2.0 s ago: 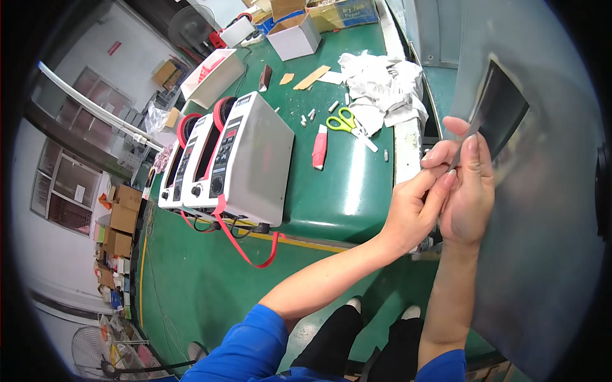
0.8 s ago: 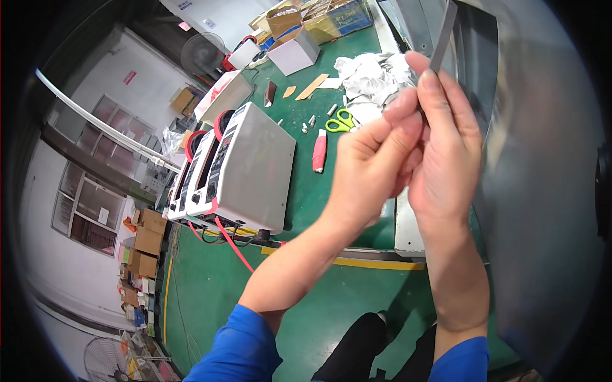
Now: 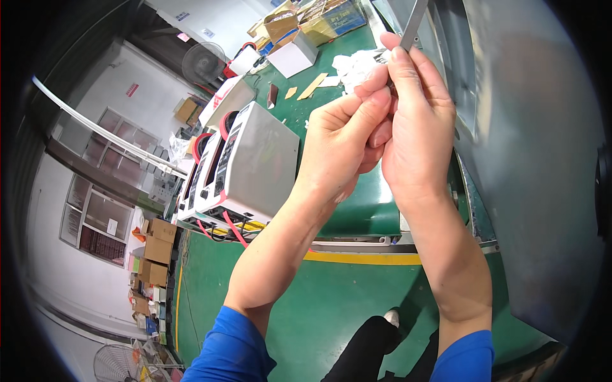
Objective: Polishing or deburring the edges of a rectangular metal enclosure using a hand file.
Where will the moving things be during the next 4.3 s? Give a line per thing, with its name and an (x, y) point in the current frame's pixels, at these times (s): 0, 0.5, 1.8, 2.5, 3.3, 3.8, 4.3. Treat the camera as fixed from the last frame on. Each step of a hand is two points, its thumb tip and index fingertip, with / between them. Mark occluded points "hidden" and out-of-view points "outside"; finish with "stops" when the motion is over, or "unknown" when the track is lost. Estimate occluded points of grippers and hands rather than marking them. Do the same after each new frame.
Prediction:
flat metal hand file with red handle: (404, 48) (417, 36) (383, 37) (412, 66) (340, 152) stops
left hand: (376, 89)/(394, 113) (387, 75)/(406, 100) (331, 56)/(342, 76) (338, 55)/(336, 84) (386, 228)/(380, 201) (530, 377)/(533, 286) (448, 333)/(434, 324)
right hand: (401, 56)/(383, 42) (412, 42)/(391, 32) (369, 26)/(347, 22) (383, 33)/(362, 35) (502, 361)/(494, 350) unknown

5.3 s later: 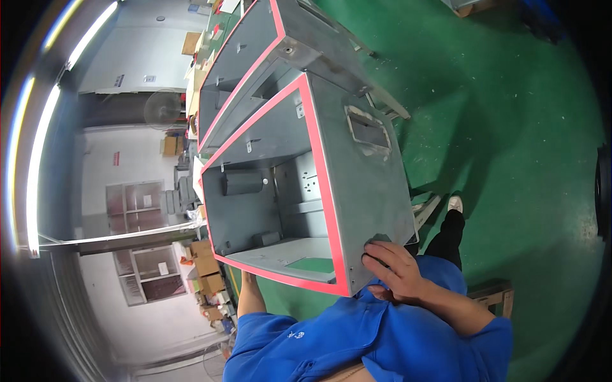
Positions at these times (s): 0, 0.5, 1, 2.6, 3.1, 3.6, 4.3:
flat metal hand file with red handle: (258, 224) (258, 224) (258, 224) (263, 222) (202, 253) (229, 56) (248, 54)
pink utility knife: (253, 222) (253, 222) (253, 222) (391, 262) (463, 198) (414, 157) (386, 144)
grey metal enclosure with red-taped rim: (306, 186) (294, 203) (298, 174) stops
left hand: (241, 240)/(242, 238) (244, 245)/(244, 243) (265, 239)/(259, 234) (267, 224)/(266, 224) (208, 253)/(211, 249) (230, 68)/(233, 68) (248, 61)/(251, 64)
right hand: (369, 287)/(366, 260) (367, 273)/(372, 234) (415, 195)/(431, 166) (364, 275)/(368, 267) (446, 210)/(442, 205) (412, 154)/(413, 146) (381, 115)/(386, 122)

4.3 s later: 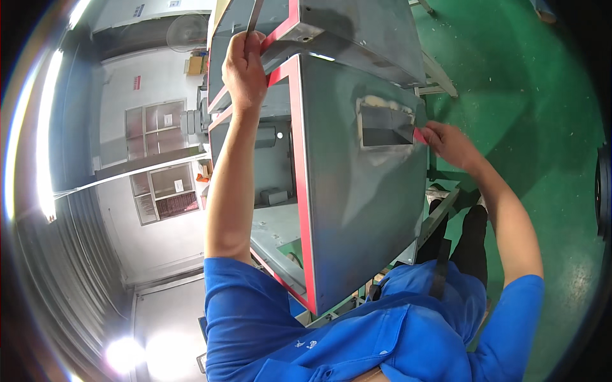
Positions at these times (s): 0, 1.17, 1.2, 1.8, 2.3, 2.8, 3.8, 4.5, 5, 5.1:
flat metal hand file with red handle: (251, 27) hidden hidden hidden hidden hidden hidden (338, 123) (449, 226) (444, 220)
pink utility knife: (421, 137) (426, 129) (426, 126) (432, 121) (432, 122) (433, 130) (433, 109) (508, 179) (484, 199) (477, 196)
left hand: (252, 37)/(257, 38) (252, 35)/(258, 36) (252, 35)/(259, 36) (252, 34)/(260, 38) (250, 36)/(260, 38) (249, 35)/(260, 39) (253, 34)/(260, 37) (317, 210)/(355, 197) (446, 253)/(457, 256) (444, 245)/(455, 249)
right hand: (424, 131)/(428, 139) (424, 134)/(425, 122) (423, 133)/(425, 121) (426, 133)/(427, 122) (424, 131)/(425, 123) (423, 133)/(425, 124) (428, 115)/(438, 111) (495, 197)/(489, 187) (462, 225)/(450, 220) (455, 220)/(447, 220)

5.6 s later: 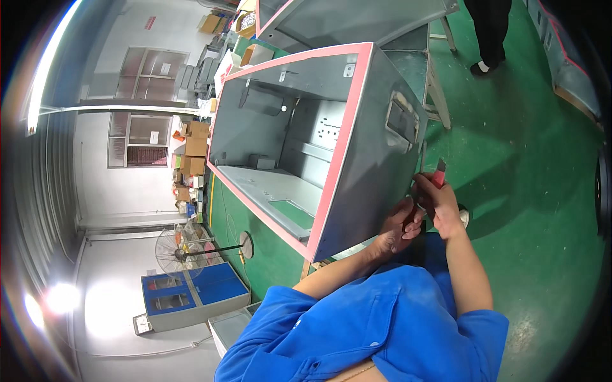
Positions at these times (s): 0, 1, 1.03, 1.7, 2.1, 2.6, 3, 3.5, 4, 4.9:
flat metal hand file with red handle: (419, 177) (415, 154) (417, 150) (414, 155) (413, 151) (414, 150) (413, 153) (414, 153) (420, 175) (412, 157)
pink utility knife: (438, 178) (429, 155) (430, 152) (429, 159) (428, 153) (427, 152) (425, 156) (426, 156) (433, 174) (427, 159)
left hand: (412, 198)/(419, 202) (408, 186)/(411, 187) (408, 184)/(411, 185) (405, 188)/(411, 185) (404, 190)/(409, 183) (404, 192)/(408, 181) (402, 188)/(406, 180) (400, 190)/(405, 183) (409, 194)/(413, 180) (409, 188)/(413, 181)
right hand: (422, 176)/(417, 175) (413, 153)/(415, 159) (414, 150)/(416, 156) (414, 155)/(414, 163) (413, 152)/(413, 161) (413, 150)/(414, 157) (413, 151)/(414, 159) (412, 151)/(413, 159) (421, 167)/(418, 172) (413, 159)/(411, 164)

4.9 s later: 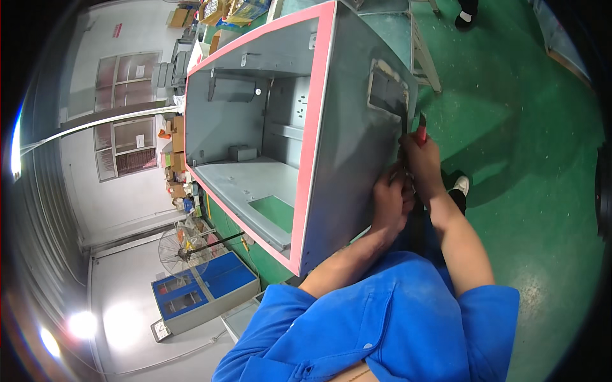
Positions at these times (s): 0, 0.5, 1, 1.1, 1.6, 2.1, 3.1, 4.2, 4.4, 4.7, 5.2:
flat metal hand file with red handle: (404, 134) (406, 132) (404, 129) (405, 118) (404, 115) (412, 131) (407, 132) (295, 199) (264, 173) (261, 108) (297, 90)
pink utility knife: (421, 135) (424, 135) (421, 131) (423, 118) (421, 114) (424, 140) (423, 141) (416, 98) (408, 107) (416, 97) (414, 88)
left hand: (403, 169)/(407, 161) (404, 165)/(408, 154) (405, 159)/(410, 152) (404, 158)/(410, 151) (408, 153)/(414, 147) (413, 162)/(418, 167) (407, 165)/(413, 172) (293, 267)/(313, 231) (261, 227)/(275, 192) (267, 151)/(284, 134) (299, 135)/(316, 124)
right hand: (404, 135)/(402, 141) (406, 132)/(405, 141) (406, 126)/(405, 134) (406, 124)/(406, 132) (405, 121)/(406, 128) (411, 142)/(410, 148) (406, 141)/(402, 146) (412, 105)/(418, 100) (408, 109)/(414, 103) (417, 97)/(421, 91) (419, 92)/(424, 88)

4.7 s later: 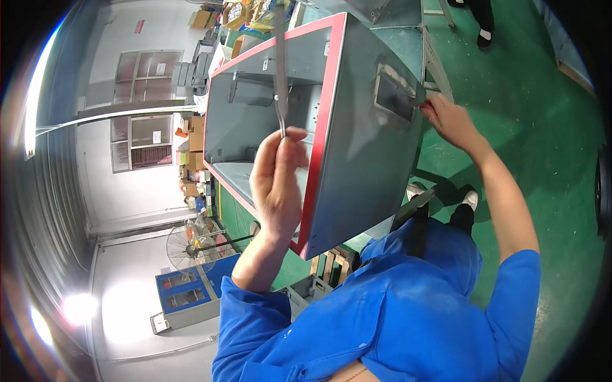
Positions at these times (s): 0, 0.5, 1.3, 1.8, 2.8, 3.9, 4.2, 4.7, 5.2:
flat metal hand file with red handle: (282, 107) (314, 94) (319, 101) (320, 107) (326, 109) (335, 105) (334, 105) (404, 118) (444, 121)
pink utility knife: (426, 108) (424, 99) (427, 100) (426, 101) (428, 103) (425, 100) (442, 112) (406, 149) (456, 133)
left hand: (285, 145)/(300, 131) (313, 133)/(329, 125) (317, 134)/(332, 122) (318, 138)/(333, 127) (323, 140)/(338, 127) (326, 133)/(341, 125) (331, 140)/(337, 131) (348, 155)/(354, 129) (349, 143)/(334, 101)
right hand: (426, 108)/(431, 103) (429, 104)/(433, 100) (434, 104)/(431, 99) (436, 107)/(431, 100) (437, 109)/(435, 103) (433, 104)/(428, 98) (436, 122)/(434, 118) (387, 134)/(371, 126) (458, 135)/(451, 121)

